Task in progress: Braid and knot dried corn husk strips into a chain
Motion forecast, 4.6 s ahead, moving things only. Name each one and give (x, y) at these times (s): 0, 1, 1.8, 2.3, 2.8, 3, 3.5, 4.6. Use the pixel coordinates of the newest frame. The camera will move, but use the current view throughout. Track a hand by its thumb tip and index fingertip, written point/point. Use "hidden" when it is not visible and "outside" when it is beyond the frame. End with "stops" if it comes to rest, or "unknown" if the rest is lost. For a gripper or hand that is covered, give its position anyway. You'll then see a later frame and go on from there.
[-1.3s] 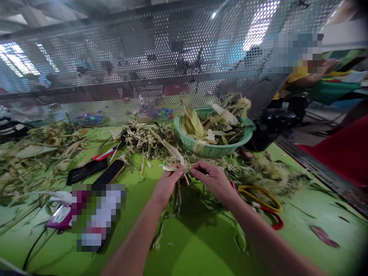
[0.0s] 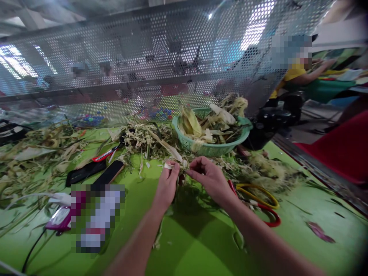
braided corn husk strips: (182, 170) (184, 170) (184, 168) (190, 170) (189, 170) (188, 171) (186, 171) (191, 172)
left hand: (178, 165)/(180, 170) (183, 167)/(181, 174) (183, 167)/(183, 170) (192, 177)/(186, 175) (187, 171)/(187, 165) (189, 172)/(193, 174) (187, 170)/(188, 174) (192, 176)/(195, 175)
right hand: (187, 171)/(192, 168) (186, 171)/(189, 172) (191, 167)/(193, 168) (194, 166)/(195, 171) (189, 171)/(191, 169) (191, 167)/(192, 165) (190, 169)/(192, 166) (192, 166)/(192, 166)

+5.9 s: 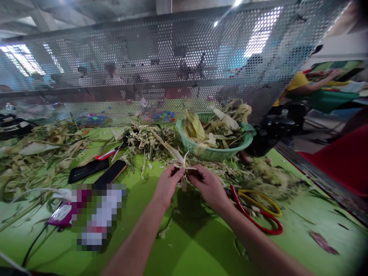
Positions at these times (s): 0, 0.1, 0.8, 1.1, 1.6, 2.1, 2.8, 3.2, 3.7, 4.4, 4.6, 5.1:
braided corn husk strips: (185, 171) (185, 171) (182, 172) (185, 170) (186, 170) (192, 175) (189, 173) (188, 170) (184, 170) (165, 162) (174, 164) (181, 170)
left hand: (186, 169)/(186, 169) (185, 168)/(186, 170) (182, 168)/(179, 170) (186, 168)/(185, 172) (188, 170)/(191, 171) (194, 178)/(195, 182) (188, 170)/(190, 172) (187, 170)/(188, 171) (183, 167)/(183, 170) (158, 155)/(158, 158) (171, 160)/(172, 164) (181, 165)/(181, 169)
right hand: (188, 175)/(188, 175) (188, 176)/(187, 175) (187, 176)/(186, 178) (191, 174)/(190, 170) (194, 172)/(191, 172) (195, 171)/(194, 174) (195, 169)/(197, 171) (197, 166)/(198, 167) (188, 177)/(188, 179) (200, 164)/(198, 161) (192, 170)/(189, 164) (187, 175)/(187, 169)

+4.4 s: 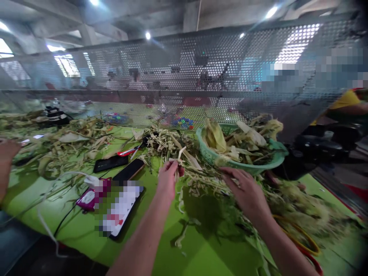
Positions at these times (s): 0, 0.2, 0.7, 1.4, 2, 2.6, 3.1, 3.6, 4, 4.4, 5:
braided corn husk strips: (185, 169) (195, 172) (201, 179) (203, 181) (204, 184) (205, 185) (203, 186) (208, 186) (211, 185) stops
left hand: (180, 161)/(178, 164) (192, 167)/(192, 171) (203, 174)/(201, 178) (202, 175)/(201, 179) (204, 177)/(200, 180) (206, 180)/(202, 182) (204, 181)/(202, 183) (209, 184)/(208, 184) (215, 190)/(212, 184) (214, 190)/(213, 186) (218, 193)/(213, 185)
right hand: (222, 176)/(219, 173) (214, 181)/(210, 174) (206, 185)/(207, 179) (209, 185)/(206, 183) (209, 188)/(206, 184) (212, 186)/(208, 183) (212, 189)/(203, 185) (213, 185)/(212, 186) (214, 184)/(215, 184) (213, 184)/(212, 181) (219, 180)/(221, 180)

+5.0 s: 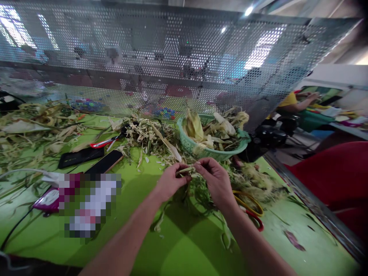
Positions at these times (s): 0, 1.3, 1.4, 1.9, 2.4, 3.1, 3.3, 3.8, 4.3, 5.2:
braided corn husk strips: (189, 172) (190, 173) (188, 170) (177, 166) (175, 166) (179, 166) (173, 164) (173, 165) (170, 165) (169, 166)
left hand: (194, 178)/(191, 171) (194, 175)/(193, 174) (190, 170)/(186, 169) (174, 157)/(168, 158) (173, 154)/(167, 157) (175, 157)/(168, 158) (170, 153)/(163, 154) (170, 153)/(164, 155) (168, 153)/(163, 156) (167, 153)/(163, 156)
right hand: (196, 165)/(197, 166) (194, 170)/(194, 169) (196, 168)/(193, 162) (185, 174)/(184, 174) (187, 172)/(185, 171) (191, 168)/(190, 169) (197, 167)/(195, 162) (183, 175)/(184, 178) (181, 177)/(183, 178) (188, 171)/(186, 177)

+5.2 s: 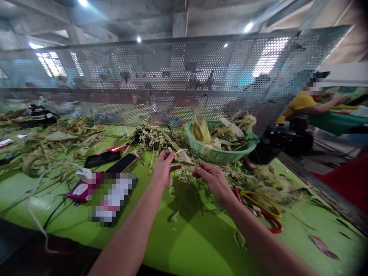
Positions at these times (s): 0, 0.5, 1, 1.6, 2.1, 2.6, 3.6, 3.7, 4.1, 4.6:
right hand: (196, 167)/(195, 174) (185, 167)/(188, 167) (190, 167)/(191, 166) (194, 168)/(191, 164) (192, 176)/(183, 172) (193, 178)/(181, 172) (190, 180)/(182, 177) (191, 181)/(183, 179) (195, 181)/(184, 177) (192, 170)/(188, 166)

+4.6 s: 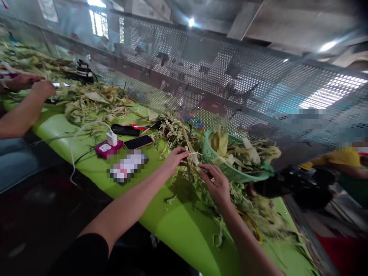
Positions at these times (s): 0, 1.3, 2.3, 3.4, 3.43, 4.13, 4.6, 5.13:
left hand: (191, 153)/(187, 154) (194, 154)/(189, 155) (184, 146)/(180, 148) (192, 159)/(190, 160) (192, 159)/(190, 161) (190, 156)/(187, 158) (191, 150)/(187, 152) (193, 151)/(187, 152)
right hand: (202, 172)/(198, 167) (198, 172)/(196, 172) (202, 171)/(203, 164) (152, 179)/(149, 179) (147, 180)/(145, 180) (135, 177)/(133, 177) (198, 164)/(197, 162) (197, 168)/(196, 170)

